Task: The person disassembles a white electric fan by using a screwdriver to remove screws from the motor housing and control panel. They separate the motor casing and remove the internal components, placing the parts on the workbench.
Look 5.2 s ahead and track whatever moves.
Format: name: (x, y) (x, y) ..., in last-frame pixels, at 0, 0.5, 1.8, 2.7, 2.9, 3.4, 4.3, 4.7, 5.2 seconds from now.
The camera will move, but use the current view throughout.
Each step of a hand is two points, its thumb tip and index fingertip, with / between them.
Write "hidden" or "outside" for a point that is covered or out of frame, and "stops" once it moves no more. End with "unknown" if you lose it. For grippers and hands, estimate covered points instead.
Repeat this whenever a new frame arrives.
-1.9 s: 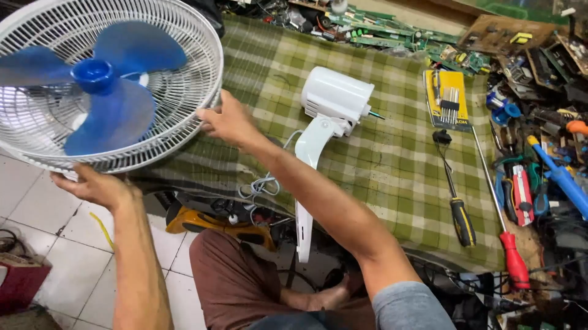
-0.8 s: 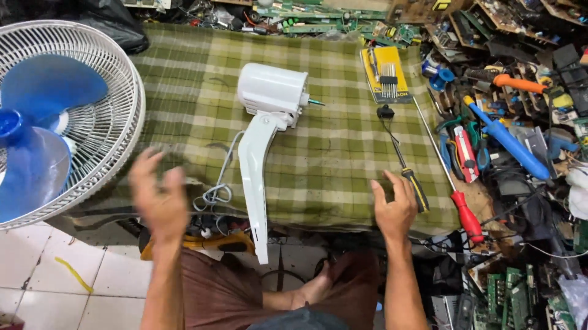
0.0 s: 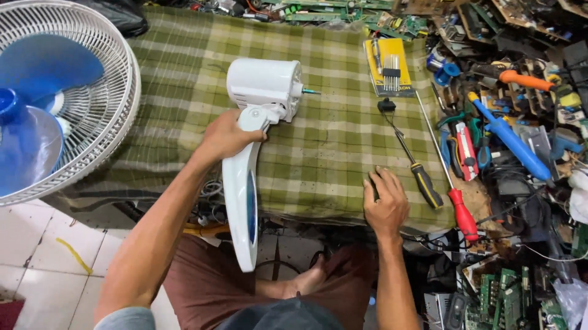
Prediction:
white fan body with motor housing and control panel: (250, 126) (253, 143) (275, 139) (278, 135) (278, 134) (275, 135) (274, 147) stops
left hand: (267, 137)/(251, 124) (256, 145)/(259, 143) (279, 149)/(276, 130) (287, 138)/(279, 131) (288, 134)/(279, 128) (283, 132)/(277, 121) (277, 141)/(278, 126) (261, 117)/(262, 123) (283, 133)/(272, 59)
right hand: (366, 180)/(370, 173) (367, 180)/(371, 175) (290, 233)/(307, 205) (258, 253)/(301, 203) (261, 248)/(300, 199) (253, 262)/(289, 202) (274, 128)/(321, 77) (277, 124)/(325, 72) (276, 124)/(322, 70)

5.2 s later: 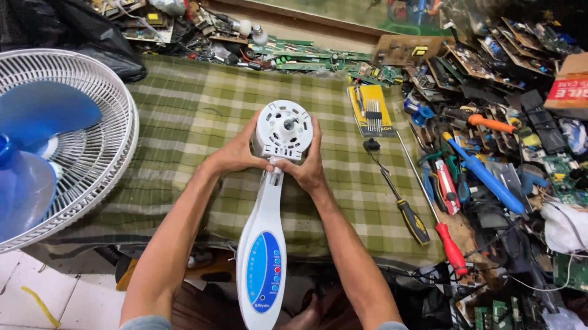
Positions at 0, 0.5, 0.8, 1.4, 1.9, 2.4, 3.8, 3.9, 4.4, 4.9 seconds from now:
white fan body with motor housing and control panel: (273, 183) (271, 192) (270, 188) (268, 188) (273, 188) (271, 190) (268, 205) stops
small green-handled screwdriver: hidden hidden hidden hidden hidden hidden (338, 170) (333, 186) (324, 201) (330, 192)
left hand: (280, 172)/(268, 106) (268, 174)/(259, 115) (271, 175)/(262, 109) (271, 172)/(258, 116) (273, 172)/(261, 119) (272, 173)/(262, 114) (280, 187)/(282, 142) (283, 183)/(280, 141) (288, 181)/(281, 142) (288, 181)/(283, 140)
right hand: (272, 165)/(314, 115) (274, 180)/(312, 124) (274, 176)/(311, 123) (350, 145)/(353, 133) (440, 144)/(443, 144) (392, 145)/(393, 132) (333, 177)/(340, 158) (330, 188)/(330, 172) (329, 205)/(320, 197) (330, 190)/(321, 189)

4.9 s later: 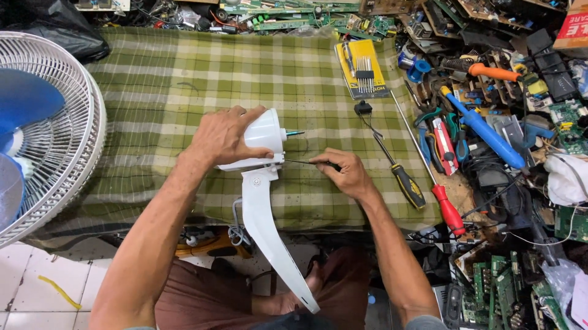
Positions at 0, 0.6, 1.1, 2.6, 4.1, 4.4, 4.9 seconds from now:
black and yellow screwdriver: (399, 171) (399, 171) (399, 171) (399, 164) (184, 162) (184, 167) (186, 170)
small green-handled screwdriver: (319, 164) (305, 181) (301, 192) hidden (313, 164) (308, 180) (297, 185)
left hand: (272, 156)/(264, 112) (272, 157)/(264, 113) (274, 157)/(266, 112) (277, 149)/(266, 112) (235, 160)/(252, 156) (239, 169)/(255, 160) (238, 172)/(258, 159)
right hand: (318, 162)/(309, 162) (311, 188)/(302, 174) (300, 196)/(294, 177) (396, 172)/(403, 166) (314, 164)/(305, 161) (306, 184)/(299, 179) (294, 186)/(288, 177)

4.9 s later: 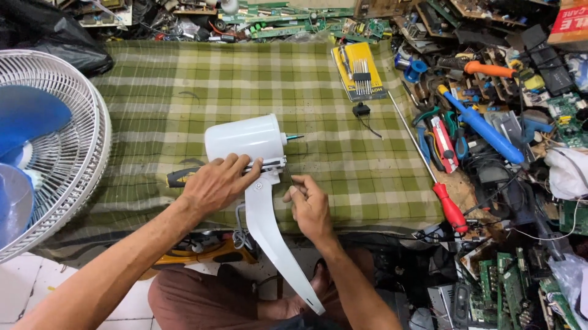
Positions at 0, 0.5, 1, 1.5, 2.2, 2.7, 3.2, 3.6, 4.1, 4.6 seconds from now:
white fan body with motor housing and control panel: (259, 189) (259, 187) (255, 186) (255, 185) (243, 183) (243, 185) (242, 182) (242, 183) (242, 182) (244, 189)
black and yellow screwdriver: (189, 176) (196, 168) (190, 166) (184, 165) (171, 160) (169, 164) (175, 168) (174, 171) (181, 165) (187, 171)
small green-handled screwdriver: (299, 188) (293, 183) (289, 185) (286, 168) (302, 164) (288, 161) (287, 149) (297, 171) (293, 168) (282, 173)
left hand: (240, 177)/(259, 163) (246, 170)/(260, 163) (238, 174)/(274, 157) (235, 169)/(276, 159) (233, 164)/(260, 159) (248, 168)/(254, 132) (235, 162)/(241, 162) (227, 166)/(248, 157) (235, 165)/(254, 157) (250, 166)/(254, 164)
right hand: (295, 188)/(290, 180) (294, 188)/(289, 180) (287, 184)/(286, 177) (273, 166)/(282, 167) (299, 171)/(297, 164) (280, 171)/(283, 161) (289, 157)/(280, 145) (293, 170)/(288, 171) (295, 166)/(291, 167) (290, 186)/(283, 176)

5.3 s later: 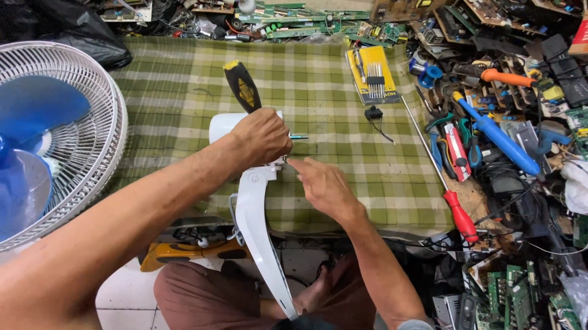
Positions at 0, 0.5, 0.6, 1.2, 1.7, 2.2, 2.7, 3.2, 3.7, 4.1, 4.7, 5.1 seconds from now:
white fan body with motor housing and control panel: (253, 182) (253, 182) (253, 182) (252, 180) (255, 178) (253, 179) (254, 181) (256, 181) (254, 182) (244, 197) stops
black and yellow screwdriver: (252, 105) (245, 115) (233, 118) (188, 122) (184, 118) (185, 122) (186, 124) (187, 118) (206, 146) (175, 140) (204, 137) (203, 138)
small green-handled screwdriver: (296, 159) (333, 165) (336, 165) (329, 152) (329, 141) (351, 151) (347, 140) (347, 140) (347, 140) (347, 140) (345, 145) (320, 158)
left hand: (281, 143)/(263, 146) (275, 156)/(262, 156) (272, 157)/(264, 156) (262, 170)/(253, 114) (252, 166)/(249, 116) (252, 167)/(250, 117) (257, 169)/(252, 113) (253, 169)/(249, 117) (241, 149)/(224, 115) (259, 136)/(253, 102) (283, 155)/(280, 137) (283, 156)/(279, 137)
right hand: (302, 172)/(289, 166) (272, 168)/(287, 138) (270, 167)/(284, 141) (282, 163)/(278, 159) (288, 159)/(290, 166) (309, 157)/(299, 154) (268, 151)/(287, 103) (276, 154)/(278, 107) (267, 155)/(269, 106) (267, 187)/(294, 131) (353, 146)/(349, 148) (319, 159)/(313, 157)

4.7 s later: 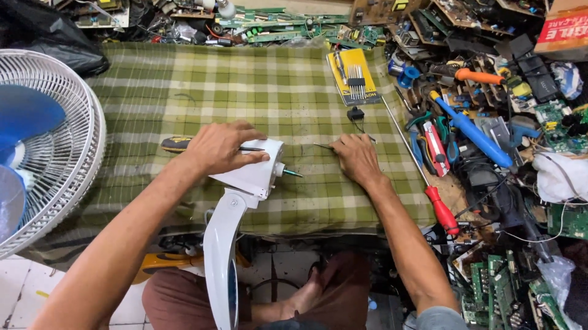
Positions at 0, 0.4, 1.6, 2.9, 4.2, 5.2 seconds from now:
white fan body with motor housing and control panel: (232, 204) (232, 205) (231, 205) (228, 207) (228, 204) (219, 225)
black and yellow screwdriver: (187, 144) (186, 145) (193, 134) (180, 137) (250, 119) (250, 119)
small green-handled screwdriver: (330, 148) (305, 161) (300, 143) (333, 146) stops
left hand: (267, 159)/(265, 141) (268, 160)/(263, 141) (260, 151)/(253, 142) (251, 138)/(237, 135) (249, 118)/(237, 93) (238, 224)/(203, 205)
right hand: (337, 148)/(334, 150) (304, 162)/(299, 160) (278, 159)/(273, 144) (292, 162)/(302, 128) (250, 188)/(278, 134) (342, 130)/(334, 119)

